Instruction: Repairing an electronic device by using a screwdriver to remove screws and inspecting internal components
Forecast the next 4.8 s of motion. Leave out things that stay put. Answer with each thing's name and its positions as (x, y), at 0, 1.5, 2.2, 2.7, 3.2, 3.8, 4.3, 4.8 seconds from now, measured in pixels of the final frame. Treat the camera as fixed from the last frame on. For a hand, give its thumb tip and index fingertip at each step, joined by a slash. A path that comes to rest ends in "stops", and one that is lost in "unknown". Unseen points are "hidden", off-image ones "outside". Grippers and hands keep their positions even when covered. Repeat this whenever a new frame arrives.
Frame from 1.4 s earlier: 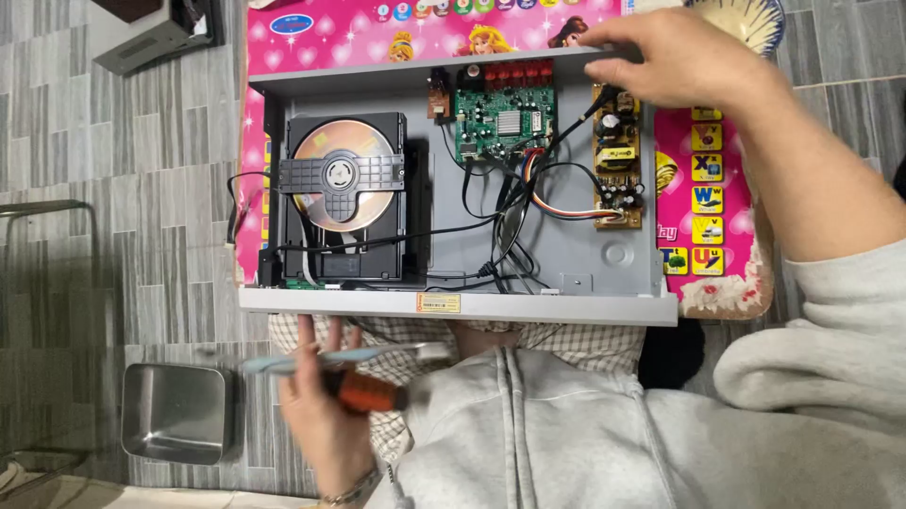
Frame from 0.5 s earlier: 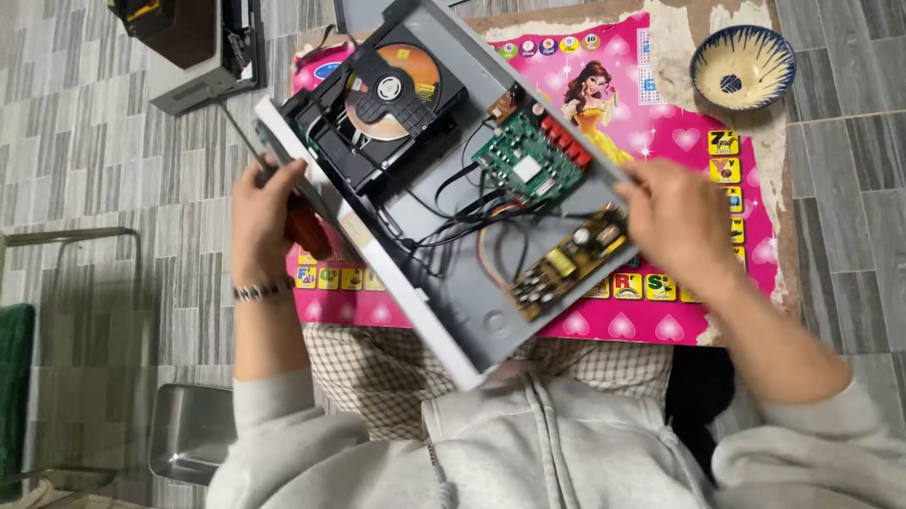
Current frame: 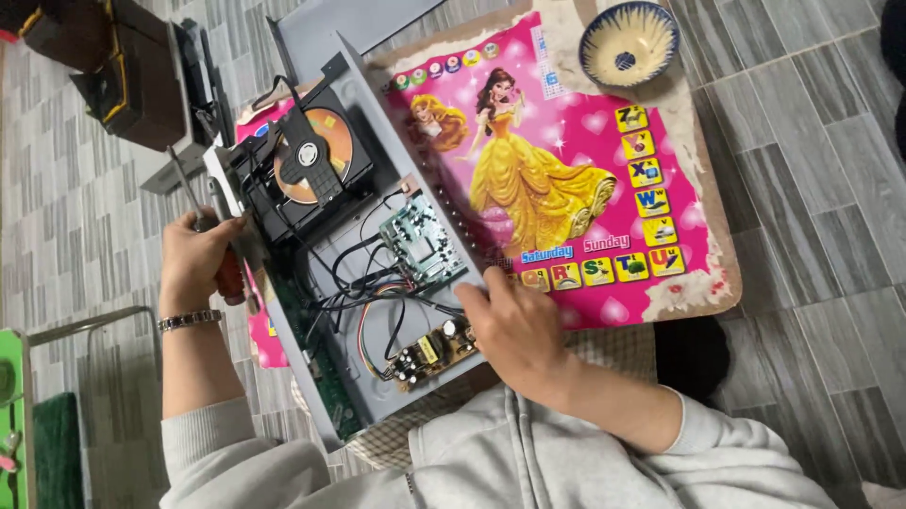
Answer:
open silver DVD player: (354, 247) (296, 302) (276, 284) (264, 319) (276, 303) (208, 399) (208, 399) (291, 256)
orange and black screwdriver: (215, 240) (271, 465) (274, 450) (229, 429) (255, 431) (363, 441) (423, 437) (422, 406)
gray-blue toothbrush: (235, 247) hidden (269, 437) (244, 421) (267, 423) (365, 469) (433, 431) (669, 222)
left hand: (236, 221)/(226, 220) (274, 433)/(256, 437) (278, 415)/(267, 411) (220, 403)/(221, 395) (232, 410)/(242, 405) (355, 424)/(355, 390) (448, 439)/(434, 385) (413, 285)/(403, 283)
right hand: (481, 292)/(473, 289) (436, 143)/(426, 138) (388, 199)/(396, 169) (369, 243)/(384, 229) (403, 263)/(412, 246) (405, 302)/(379, 283) (544, 393)/(524, 374) (665, 157)/(653, 147)

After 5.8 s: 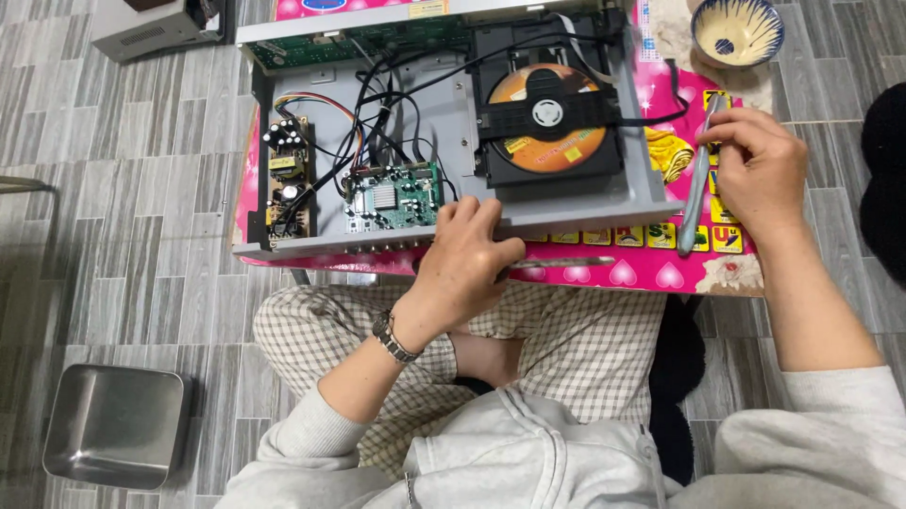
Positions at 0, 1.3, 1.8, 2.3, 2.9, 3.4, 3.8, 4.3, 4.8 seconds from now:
open silver DVD player: (450, 134) (431, 169) (437, 170) (441, 168) (435, 169) stops
orange and black screwdriver: (488, 266) (490, 352) (489, 344) (481, 339) (479, 336) (478, 336) stops
gray-blue toothbrush: (701, 173) (584, 224) stops
left hand: (498, 268)/(509, 260) (489, 355)/(497, 331) (402, 249)/(414, 229) (414, 244)/(434, 226) (410, 244)/(437, 222) (409, 244)/(434, 222) (406, 245)/(433, 222) stops
right hand: (732, 147)/(706, 138) (499, 392)/(502, 338) (486, 389)/(496, 329) (476, 380)/(490, 325) (475, 378)/(491, 321) (473, 379)/(488, 322) (471, 377)/(488, 322) (466, 374)/(480, 320) (472, 363)/(473, 317)

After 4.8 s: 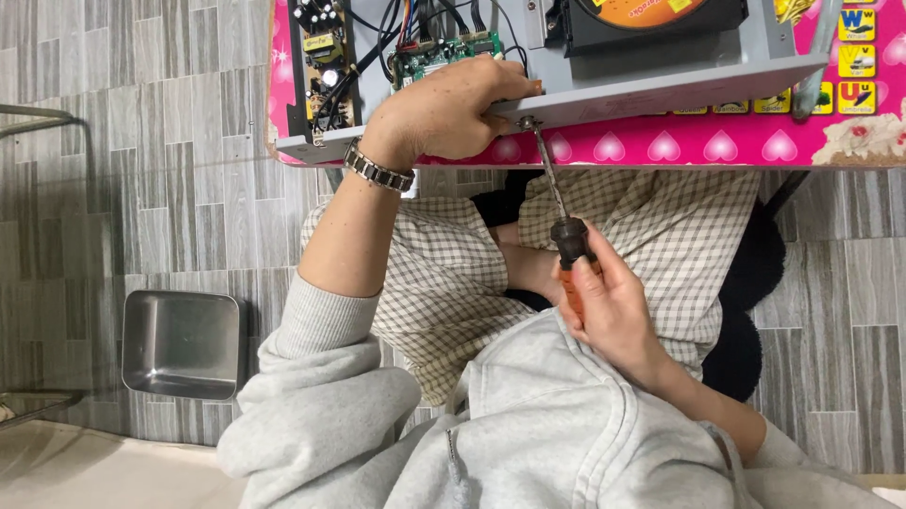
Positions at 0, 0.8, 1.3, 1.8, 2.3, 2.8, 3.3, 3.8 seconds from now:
left hand: (493, 125)/(533, 96) (494, 121)/(536, 93) (495, 124)/(537, 103) (580, 227)/(561, 230) (566, 192)/(584, 224) (583, 212)/(584, 205) (553, 190)/(596, 181) (568, 231)/(570, 188)
right hand: (574, 267)/(571, 218) (580, 259)/(562, 245) (599, 284)/(563, 241) (602, 276)/(571, 265) (603, 308)/(560, 293) (597, 325)/(559, 298) (595, 329)/(552, 292) (592, 347)/(556, 294)

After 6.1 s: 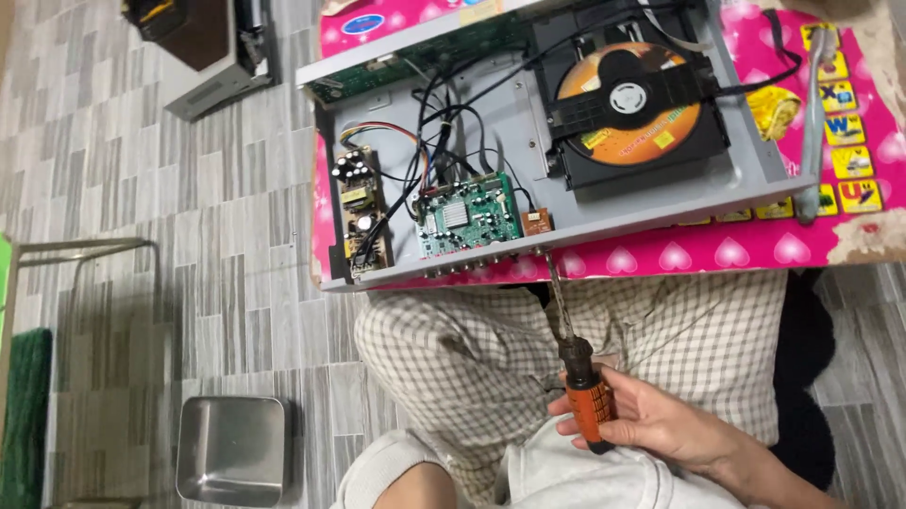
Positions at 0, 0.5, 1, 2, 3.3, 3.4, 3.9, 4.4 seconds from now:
orange and black screwdriver: (575, 353) (573, 356) (563, 367) (581, 369) stops
right hand: (597, 433)/(565, 377) (588, 427)/(556, 378) (586, 450)/(548, 377) (616, 460)/(569, 415) (628, 460)/(579, 401) (629, 459)/(582, 397) (628, 457)/(582, 385) (628, 458)/(582, 387)

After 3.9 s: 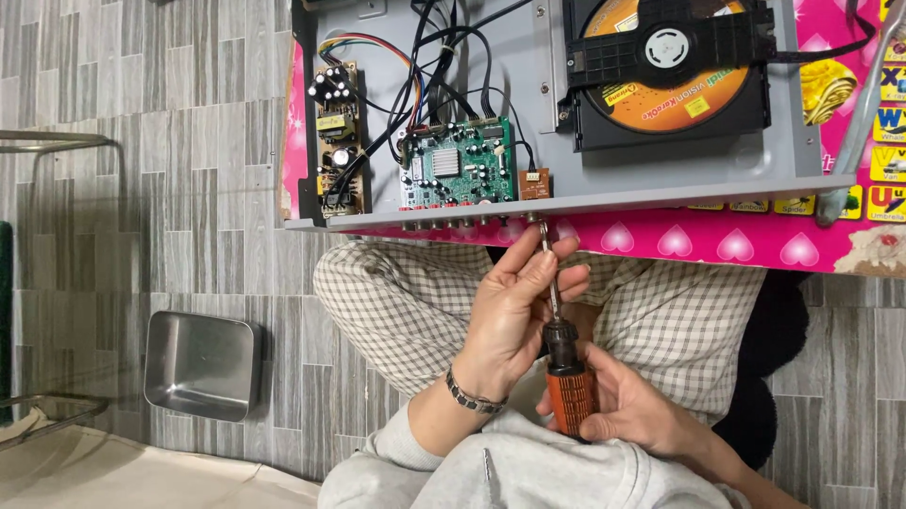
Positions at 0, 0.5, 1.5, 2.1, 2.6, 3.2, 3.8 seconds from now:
orange and black screwdriver: (559, 336) (559, 338) (558, 338) (561, 348) (561, 347) (565, 351) (576, 381)
left hand: (543, 262)/(541, 228) (543, 262)/(544, 229) (539, 261)/(541, 232) (538, 254)/(553, 237) (541, 250)/(556, 237) (524, 243)/(547, 237) (559, 215)/(562, 205)
right hand: (582, 431)/(550, 351) (583, 432)/(551, 354) (590, 430)/(551, 377) (596, 442)/(545, 394) (586, 426)/(539, 385) (591, 452)/(546, 387) (616, 482)/(564, 410)

